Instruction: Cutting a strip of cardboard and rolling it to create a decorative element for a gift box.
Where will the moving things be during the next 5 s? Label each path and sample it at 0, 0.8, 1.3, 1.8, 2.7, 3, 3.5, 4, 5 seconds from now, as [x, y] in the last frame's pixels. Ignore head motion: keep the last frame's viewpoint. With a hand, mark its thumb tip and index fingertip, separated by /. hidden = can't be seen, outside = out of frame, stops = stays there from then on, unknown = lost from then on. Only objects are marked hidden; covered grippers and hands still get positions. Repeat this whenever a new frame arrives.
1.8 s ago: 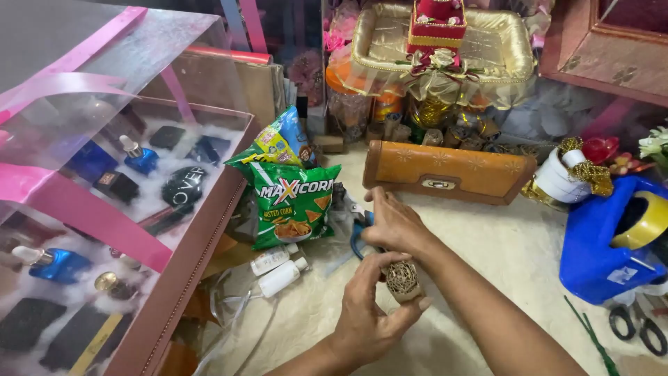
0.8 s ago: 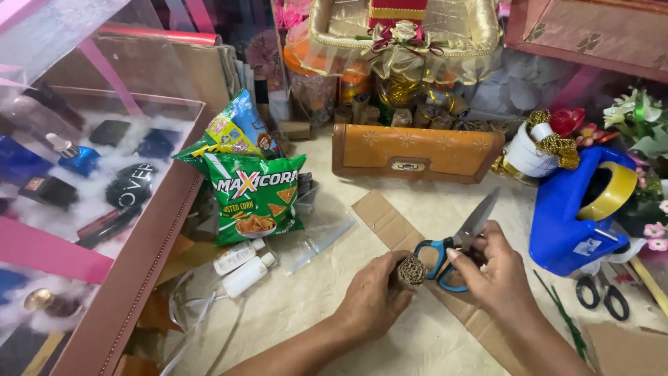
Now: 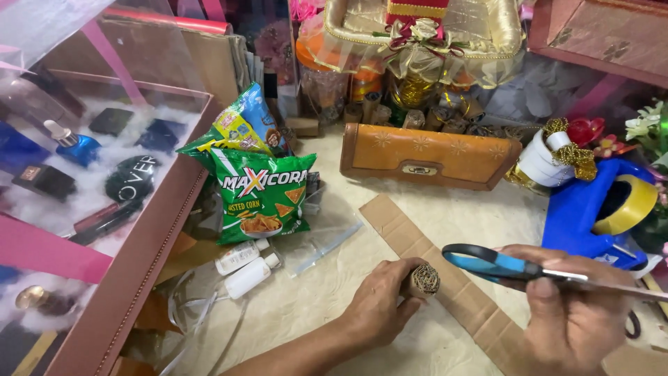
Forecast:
blue-handled scissors: [543, 275] [514, 254] [480, 234] [487, 235] [476, 248] [456, 250] [441, 232] [482, 224] [443, 221]
rolled corrugated cardboard cylinder: [422, 281] [416, 279] [400, 255] [406, 260] stops
left hand: [422, 304]/[423, 266] [414, 300]/[417, 264] [403, 258]/[391, 239] [409, 280]/[411, 243] [409, 282]/[405, 250] [406, 285]/[404, 257] [404, 282]/[395, 265] [404, 280]/[401, 262] [405, 280]/[406, 249]
right hand: [540, 278]/[560, 261] [506, 263]/[504, 247] [472, 237]/[466, 238] [481, 239]/[474, 237] [472, 257]/[474, 239] [452, 258]/[449, 243] [443, 241]/[438, 225] [471, 229]/[459, 216] [442, 229]/[429, 219]

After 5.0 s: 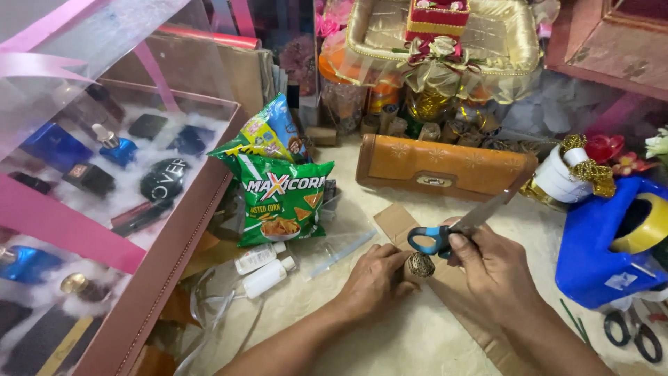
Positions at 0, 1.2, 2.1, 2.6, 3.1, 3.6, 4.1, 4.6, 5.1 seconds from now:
blue-handled scissors: [457, 231] [467, 250] [471, 239] [505, 226] [444, 235] [449, 240] [482, 232] [451, 231] [463, 239]
left hand: [418, 289]/[419, 258] [414, 288]/[417, 265] [415, 288]/[414, 267] [416, 288]/[416, 262] [415, 289]/[406, 274] [410, 285]/[401, 275] [414, 287]/[411, 269] stops
right hand: [456, 239]/[444, 229] [469, 256]/[458, 248] [470, 249]/[461, 240] [496, 233]/[488, 222] [448, 243]/[440, 248] [442, 250]/[437, 250] [477, 241]/[467, 229] [447, 243]/[447, 246] [462, 245]/[456, 248]

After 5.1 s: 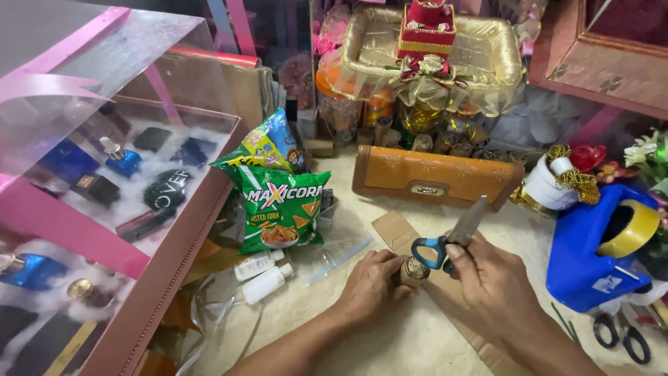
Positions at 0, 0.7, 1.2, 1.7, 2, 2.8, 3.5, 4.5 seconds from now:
blue-handled scissors: [452, 242] [454, 249] [439, 238] [476, 237] [468, 224] [470, 261] stops
rolled corrugated cardboard cylinder: [413, 272] [412, 273] [414, 271] [413, 271] [414, 272] [410, 268] [406, 266] [397, 251]
left hand: [410, 291]/[408, 274] [408, 292]/[407, 269] [408, 291]/[405, 272] [408, 291]/[409, 269] [408, 292]/[409, 263] [409, 287]/[406, 271] [409, 280]/[405, 269] [400, 268]/[399, 238]
right hand: [453, 249]/[448, 253] [453, 259]/[449, 250] [442, 246]/[433, 241] [474, 246]/[463, 237] [464, 230]/[459, 235] [411, 263]/[401, 234] [404, 261]/[395, 235] [417, 261]/[413, 226]

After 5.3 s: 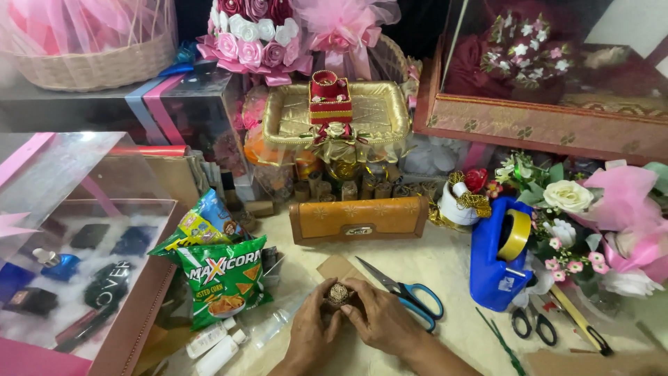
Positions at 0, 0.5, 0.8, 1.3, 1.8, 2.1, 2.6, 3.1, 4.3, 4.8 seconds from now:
blue-handled scissors: [399, 290] [399, 290] [399, 290] [399, 290] [399, 290] [399, 290] [388, 286] [389, 267] [367, 276] [372, 271]
rolled corrugated cardboard cylinder: [338, 295] [344, 306] [338, 310] [336, 306] [346, 304] [345, 303] [338, 301] [352, 309] stops
left hand: [336, 314]/[334, 281] [336, 300]/[342, 286] [330, 301]/[334, 280] [339, 306]/[338, 277] [319, 289]/[341, 278] [345, 308]/[344, 282] [340, 304]/[338, 291] [352, 326]/[352, 292] [353, 324]/[351, 299] [353, 325]/[352, 298]
right hand: [345, 307]/[343, 281] [345, 317]/[343, 297] [341, 322]/[344, 300] [334, 327]/[335, 291] [342, 320]/[346, 289] [341, 316]/[343, 289] [386, 295]/[397, 280] [390, 267]/[403, 258] [370, 279]/[360, 269] [373, 275]/[363, 263]

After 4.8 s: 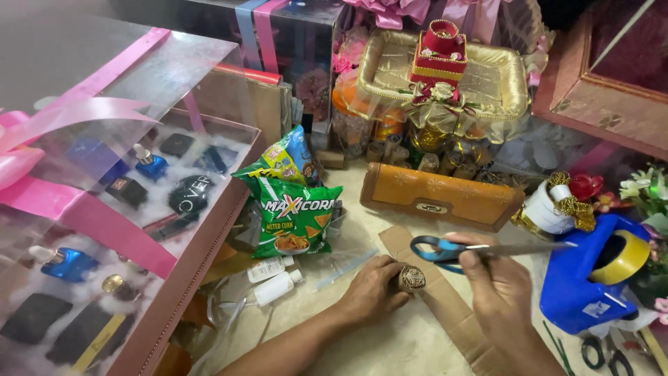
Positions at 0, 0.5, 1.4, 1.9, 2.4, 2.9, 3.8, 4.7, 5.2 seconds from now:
blue-handled scissors: [470, 250] [468, 244] [464, 248] [466, 259] [474, 262] [484, 262] [472, 253] [437, 251] [454, 239]
right hand: [463, 253]/[450, 239] [466, 248]/[453, 234] [459, 249]/[445, 241] [463, 260]/[449, 250] [468, 265]/[453, 253] [476, 262]/[461, 248] [470, 258]/[457, 243] [433, 251]/[421, 247] [449, 245]/[436, 235]

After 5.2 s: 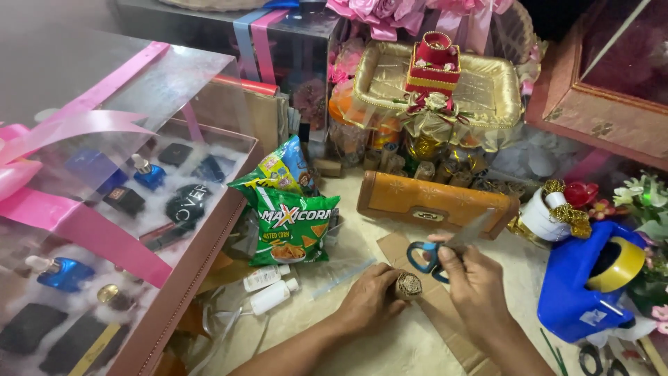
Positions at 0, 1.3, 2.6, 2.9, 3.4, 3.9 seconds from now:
blue-handled scissors: [447, 245] [451, 254] [459, 242] [438, 258] [435, 271] [446, 266]
right hand: [443, 251]/[430, 241] [449, 258]/[436, 246] [454, 246]/[443, 237] [436, 258]/[425, 255] [431, 276]/[426, 265] [445, 267]/[433, 257]

